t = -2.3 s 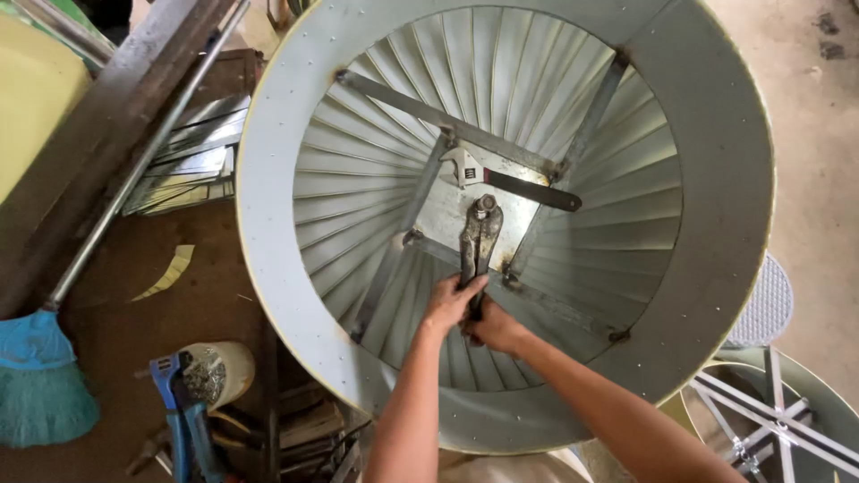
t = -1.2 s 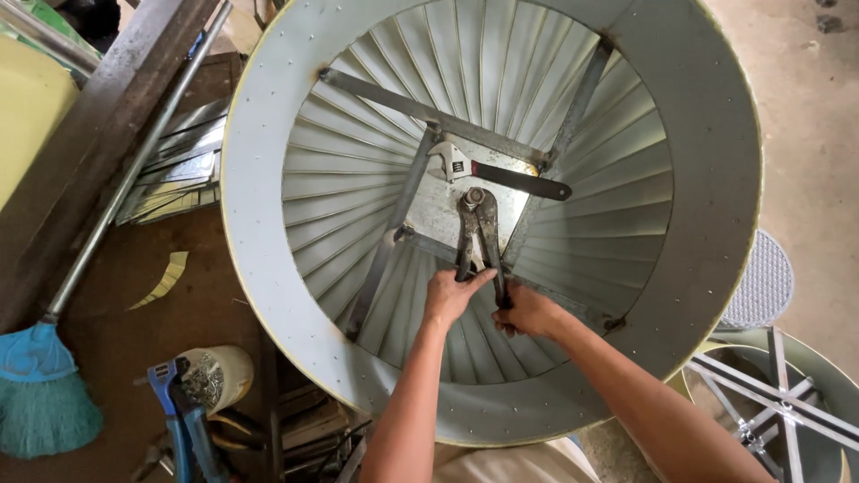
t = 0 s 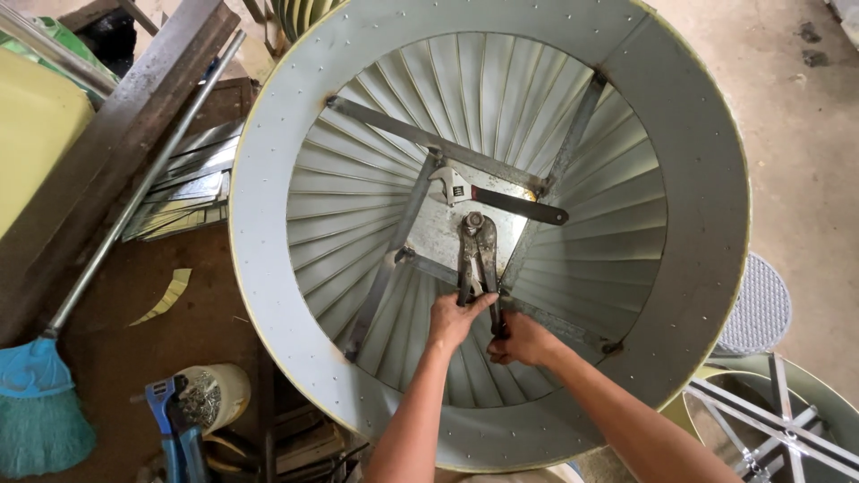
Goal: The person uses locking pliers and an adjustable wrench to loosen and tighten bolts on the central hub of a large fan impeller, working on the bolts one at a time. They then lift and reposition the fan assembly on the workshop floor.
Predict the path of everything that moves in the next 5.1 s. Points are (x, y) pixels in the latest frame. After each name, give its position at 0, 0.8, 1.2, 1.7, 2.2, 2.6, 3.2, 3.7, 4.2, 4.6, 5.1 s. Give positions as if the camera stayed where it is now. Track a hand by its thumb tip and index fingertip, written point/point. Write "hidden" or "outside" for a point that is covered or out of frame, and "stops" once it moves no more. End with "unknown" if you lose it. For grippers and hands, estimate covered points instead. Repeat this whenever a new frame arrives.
black-handled adjustable wrench: (498, 200) (498, 200) (498, 200) (498, 200) (498, 200) (498, 200) (512, 188) (542, 175) (533, 185) (533, 192) (532, 211)
left hand: (494, 297)/(477, 307) (495, 298)/(489, 302) (499, 305)/(489, 302) (501, 313)/(495, 310) (495, 305)/(492, 309) (488, 298)/(491, 304) (496, 288)/(489, 299) (499, 286)/(484, 304) (499, 285)/(483, 305) (495, 286)/(491, 298) (495, 289)/(484, 308)
right hand: (489, 348)/(496, 336) (480, 345)/(481, 328) (478, 343)/(474, 335) (475, 326)/(450, 332) (471, 318)/(475, 331) (477, 327)/(467, 337) (511, 202)/(520, 180) (522, 201)/(545, 178) (513, 213)/(535, 184) (518, 224)/(543, 196) (510, 229)/(538, 203)

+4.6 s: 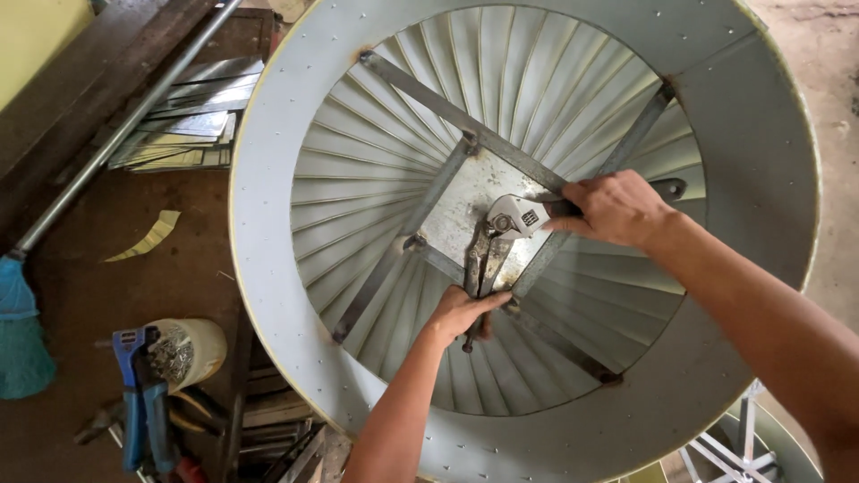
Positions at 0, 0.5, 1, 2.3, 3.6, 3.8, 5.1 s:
metal locking pliers: (485, 263) (481, 262) (478, 261) (480, 285) (485, 269) (483, 268) hidden
black-handled adjustable wrench: (574, 205) (568, 225) (545, 268) (427, 274) (585, 186) (577, 185) (473, 304)
left hand: (508, 295)/(499, 306) (505, 297)/(489, 314) (500, 293)/(486, 311) (506, 317)/(485, 335) (504, 317)/(495, 326) (504, 319)/(503, 321) (499, 323)/(491, 328)
right hand: (548, 236)/(578, 209) (537, 239)/(571, 216) (542, 285)/(566, 309) (393, 261)/(391, 289) (604, 189)/(612, 184) (599, 190)/(606, 183) (457, 296)/(458, 320)

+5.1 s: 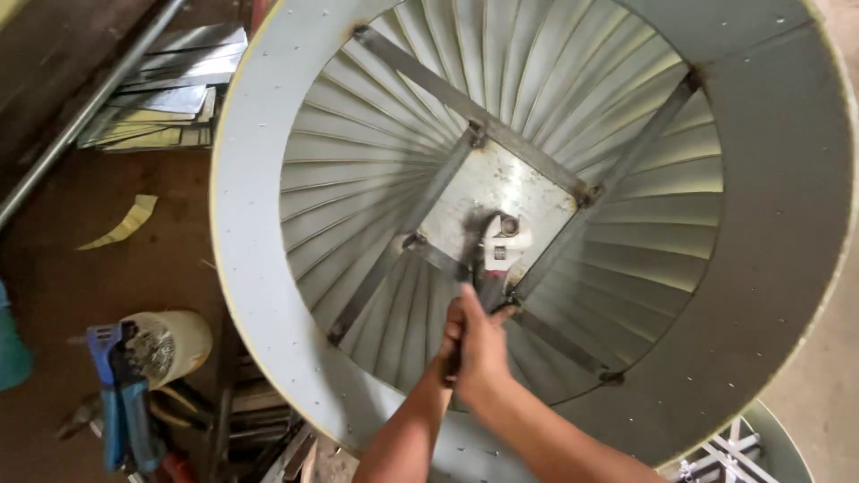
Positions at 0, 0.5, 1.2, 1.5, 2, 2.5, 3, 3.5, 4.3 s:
black-handled adjustable wrench: (481, 298) (536, 313) (557, 268) (561, 280) stops
left hand: (505, 315)/(496, 321) (504, 306)/(490, 318) (502, 306)/(494, 317) (500, 307)/(489, 316) (497, 313)/(460, 321) (507, 306)/(481, 316) (503, 303)/(487, 313) (510, 318)/(470, 317) (497, 314)/(462, 307)
right hand: (465, 290)/(466, 314) (517, 323)/(515, 336) (540, 277)/(567, 255) (483, 344)/(503, 342) (494, 342)/(504, 340) (489, 352)/(501, 331) (486, 353)/(494, 349) (468, 341)/(473, 338) (465, 344)/(470, 339)

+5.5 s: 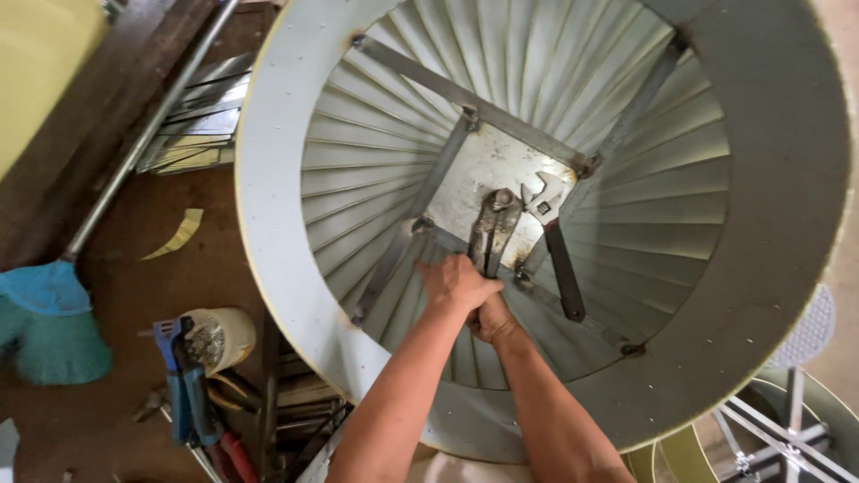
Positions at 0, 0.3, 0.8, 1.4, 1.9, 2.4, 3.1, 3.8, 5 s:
black-handled adjustable wrench: (556, 246) (556, 246) (575, 240) (536, 268) (526, 274) (530, 263) (529, 269) (535, 259) (560, 112)
steel hex nut: (503, 197) (503, 197) (503, 197) (503, 197) (503, 197) (503, 197) (503, 197) (503, 197) (520, 190)
left hand: (501, 286)/(465, 273) (500, 287)/(470, 273) (488, 276)/(472, 270) (493, 272)/(472, 267) (494, 273)/(475, 268) (493, 269)/(472, 267) (493, 271)/(472, 265) (490, 272)/(472, 266) (469, 269)/(458, 261)
right hand: (468, 281)/(472, 294) (465, 280)/(460, 284) (558, 244)/(578, 258) (521, 268)/(533, 286) (512, 271)/(521, 294) (513, 259)/(525, 282) (514, 270)/(530, 292) (520, 260)/(531, 275) (604, 95)/(583, 95)

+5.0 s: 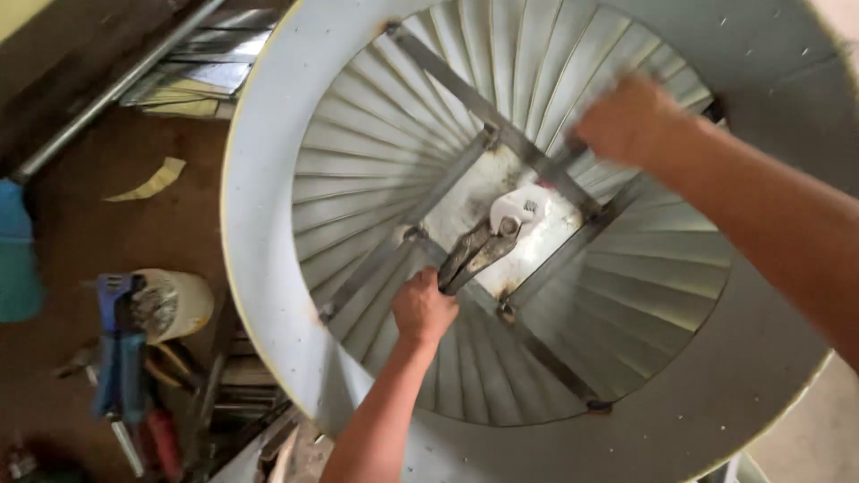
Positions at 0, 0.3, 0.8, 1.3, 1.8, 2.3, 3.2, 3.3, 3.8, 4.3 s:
black-handled adjustable wrench: (564, 161) (574, 157) (580, 235) (527, 311) (530, 297) (539, 303) (510, 101) (519, 93) (599, 325) (572, 334)
left hand: (442, 291)/(433, 281) (437, 291)/(431, 281) (447, 290)/(435, 277) (445, 294)/(432, 278) (446, 295)/(432, 278) (443, 294)/(431, 280) (438, 296)/(428, 282) (451, 304)/(427, 282) (521, 232)/(499, 215) (524, 224)/(492, 216)
right hand: (607, 153)/(588, 148) (613, 143)/(590, 129) (558, 254)/(566, 258) (522, 279)/(509, 297) (518, 260)/(516, 293) (519, 256)/(527, 289) (493, 171)/(494, 162) (467, 175)/(484, 141) (581, 283)/(580, 307) (547, 295)/(555, 319)

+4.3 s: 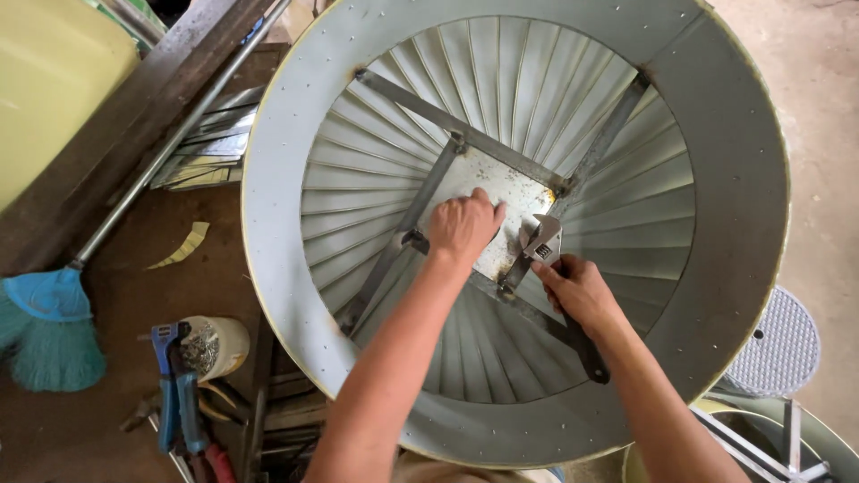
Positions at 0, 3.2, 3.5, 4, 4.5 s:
black-handled adjustable wrench: (565, 295) hidden (462, 400) (541, 397) (500, 287)
left hand: (505, 208)/(477, 207) (261, 461)/(234, 452) (422, 421)/(392, 413) (516, 352)/(538, 350) (516, 254)/(510, 264)

